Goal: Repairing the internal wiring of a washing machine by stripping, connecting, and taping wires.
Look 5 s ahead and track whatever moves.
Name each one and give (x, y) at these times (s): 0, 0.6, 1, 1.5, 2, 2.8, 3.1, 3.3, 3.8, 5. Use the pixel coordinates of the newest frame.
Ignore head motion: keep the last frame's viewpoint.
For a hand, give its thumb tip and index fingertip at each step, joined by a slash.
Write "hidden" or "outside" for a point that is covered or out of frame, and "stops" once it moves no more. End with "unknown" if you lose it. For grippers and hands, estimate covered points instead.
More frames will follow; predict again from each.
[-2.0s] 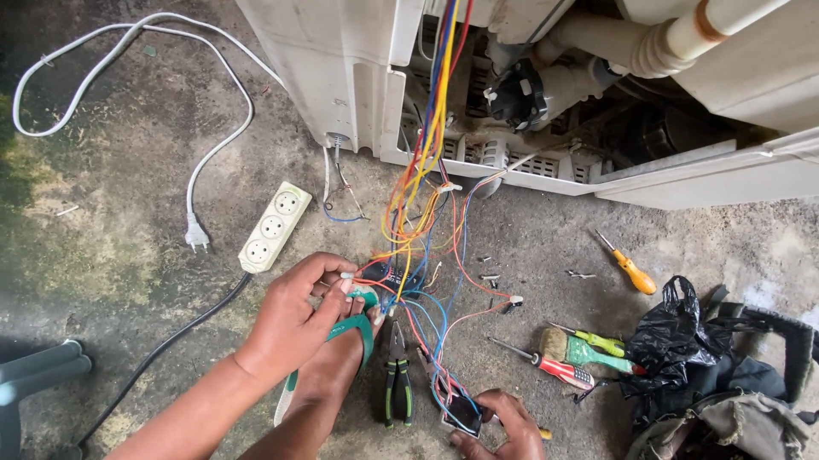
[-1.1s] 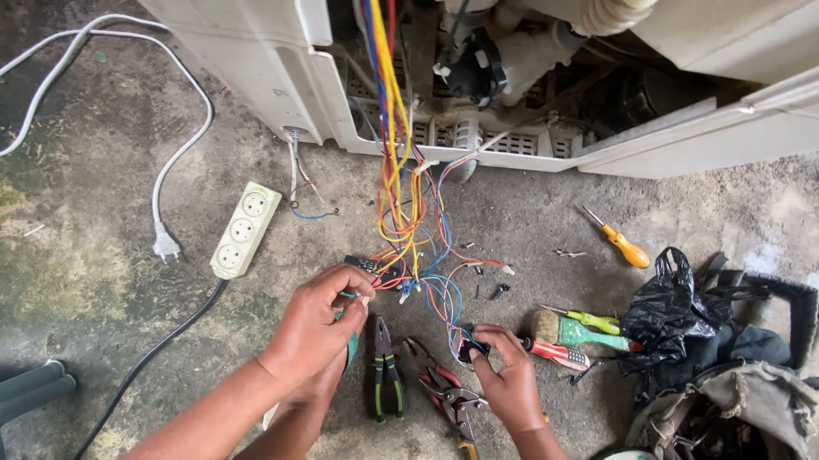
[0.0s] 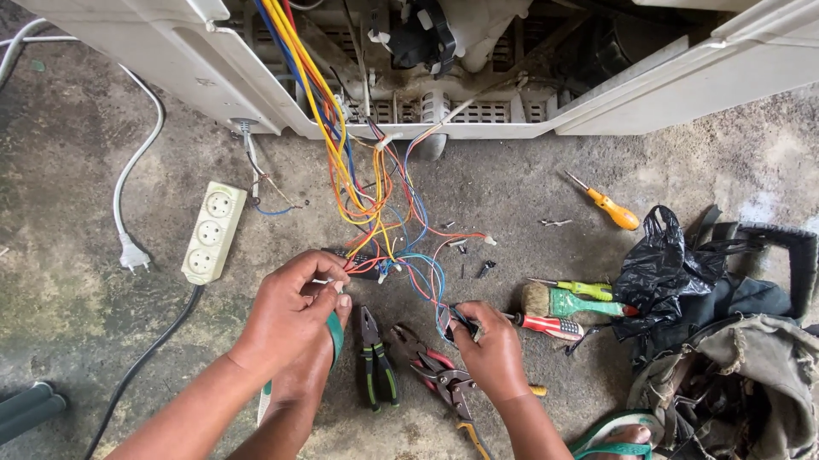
small black square wired component: (459, 326) (455, 330) (455, 326) (455, 330) (453, 329) (450, 330) (445, 328) (445, 328) (438, 321) (429, 327)
left hand: (333, 292)/(343, 285) (330, 292)/(337, 285) (329, 290)/(335, 285) (327, 284)/(332, 282) (322, 283)/(329, 282) (318, 279)/(320, 273) (319, 279)/(321, 275) (318, 280)/(318, 277) (319, 284)/(321, 280) (357, 289)/(361, 285)
right hand: (457, 326)/(459, 312) (467, 324)/(452, 319) (445, 321)/(444, 317) (447, 325)/(451, 331) (445, 320)/(446, 326) (444, 321)/(444, 327) (442, 328)/(442, 326) (443, 330)/(443, 326) (420, 301)/(420, 294) (416, 288)/(404, 275)

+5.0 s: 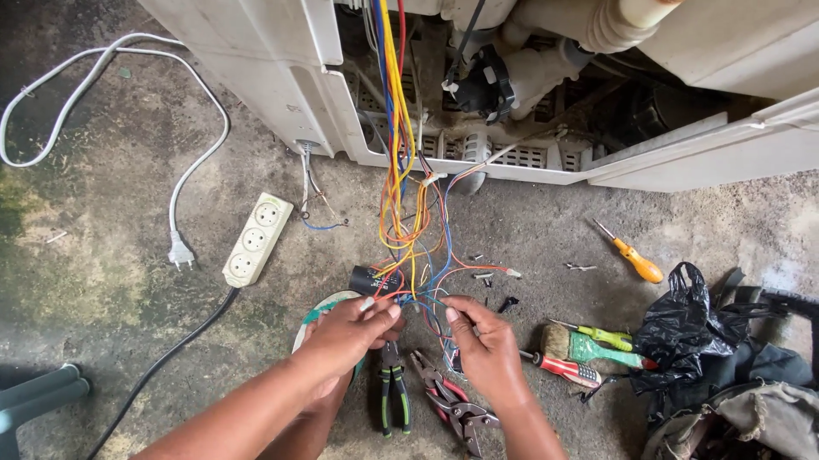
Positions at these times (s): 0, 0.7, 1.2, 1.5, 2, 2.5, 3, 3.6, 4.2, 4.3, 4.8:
small black square wired component: (457, 355) (457, 355) (474, 351) (481, 338) (486, 332) (457, 324) stops
left hand: (396, 309)/(397, 306) (379, 315)/(380, 332) (372, 315)/(365, 336) (353, 316)/(345, 340) (350, 326)/(352, 342) (355, 331)/(353, 350) (356, 323)/(360, 338) (360, 323)/(362, 335) (383, 325)/(385, 335) (391, 329)/(397, 337) (380, 332)/(391, 336)
right hand: (449, 315)/(439, 301) (464, 348)/(463, 323) (472, 370)/(484, 340) (473, 355)/(493, 336) (471, 342)/(496, 332) (479, 351)/(500, 310) (410, 312)/(400, 313) (453, 287)/(456, 293) (431, 303)/(432, 303) (433, 300)/(430, 299) (433, 307)/(429, 312)

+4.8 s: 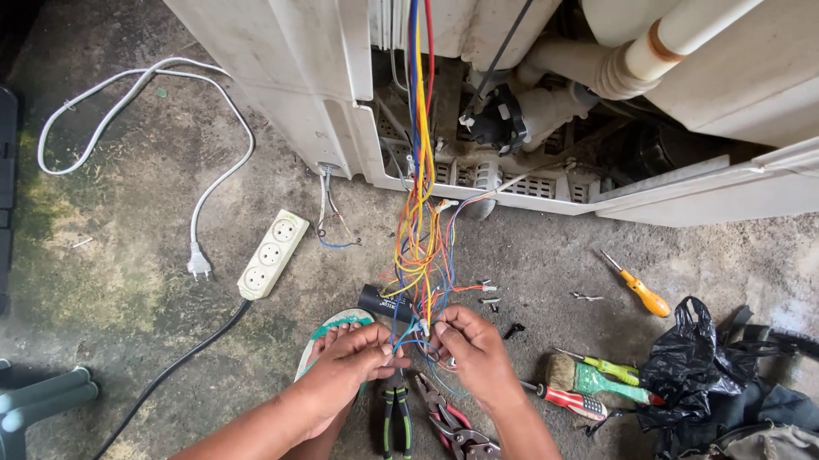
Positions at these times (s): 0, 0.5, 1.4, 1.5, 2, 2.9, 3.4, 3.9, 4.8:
bundle of multicolored wires: (417, 258) (425, 250) (438, 248) (440, 248) (430, 250) (431, 246) (427, 248) (427, 244) (437, 254)
left hand: (387, 349)/(397, 353) (387, 326)/(386, 331) (406, 332)/(410, 341) (402, 331)/(406, 339) (377, 321)/(383, 322) (387, 326)/(384, 335) (391, 329)/(382, 341) (397, 339)/(396, 344) (379, 331)/(385, 320)
right hand: (439, 327)/(435, 332) (433, 334)/(429, 332) (468, 291)/(471, 292) (474, 287)/(478, 288) (463, 323)/(462, 319) (441, 340)/(438, 335) (432, 342)/(427, 340) (415, 358)/(408, 322) (533, 330)/(532, 322)

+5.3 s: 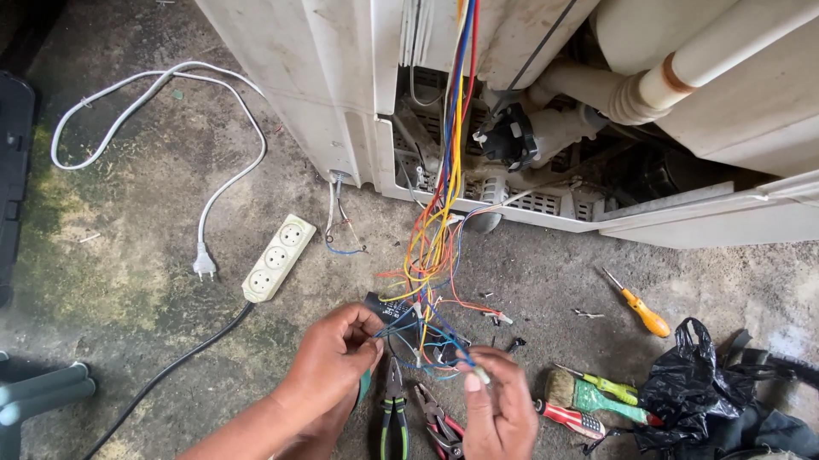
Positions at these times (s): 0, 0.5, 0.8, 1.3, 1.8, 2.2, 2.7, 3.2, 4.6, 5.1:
bundle of multicolored wires: (430, 262) (423, 261) (413, 265) (408, 268) (407, 269) (414, 264) (421, 263) (418, 266) (401, 272) (403, 272)
left hand: (378, 347)/(383, 336) (377, 349)/(375, 344) (370, 354)/(370, 348) (367, 358)/(365, 354) (365, 354)/(367, 351) (357, 350)/(367, 349) (363, 350)/(370, 340) (358, 350)/(368, 343) (361, 354)/(368, 335) (366, 331)/(368, 327)
right hand: (473, 377)/(471, 363) (424, 399)/(436, 388) (368, 413)/(367, 413) (368, 412)/(361, 418) (374, 410)/(359, 419) (408, 396)/(408, 391) (459, 384)/(464, 377) (424, 409)/(428, 400) (353, 423)/(359, 417) (365, 423)/(371, 414)

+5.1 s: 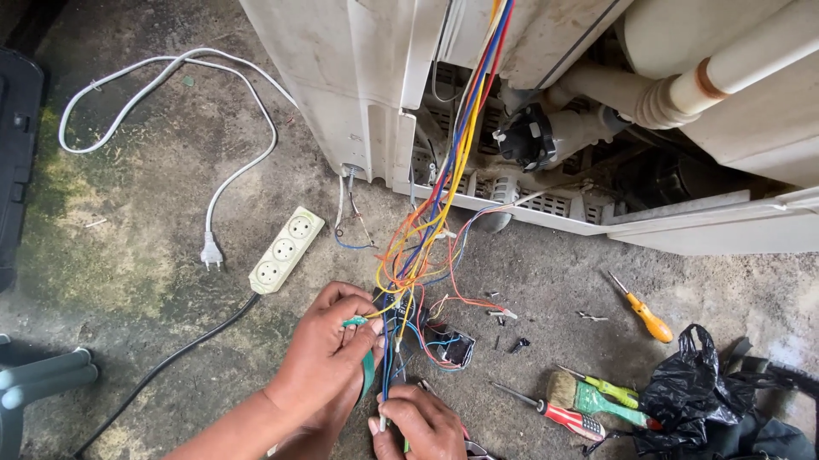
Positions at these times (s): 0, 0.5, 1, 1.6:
bundle of multicolored wires: (407, 268) (396, 261) (412, 256) (440, 266)
left hand: (377, 325)/(379, 321) (345, 324)/(353, 314) (363, 322)/(377, 290) (252, 414)/(256, 385)
right hand: (374, 416)/(381, 408) (394, 405)/(396, 396) (429, 415)/(443, 376) (547, 418)/(550, 401)

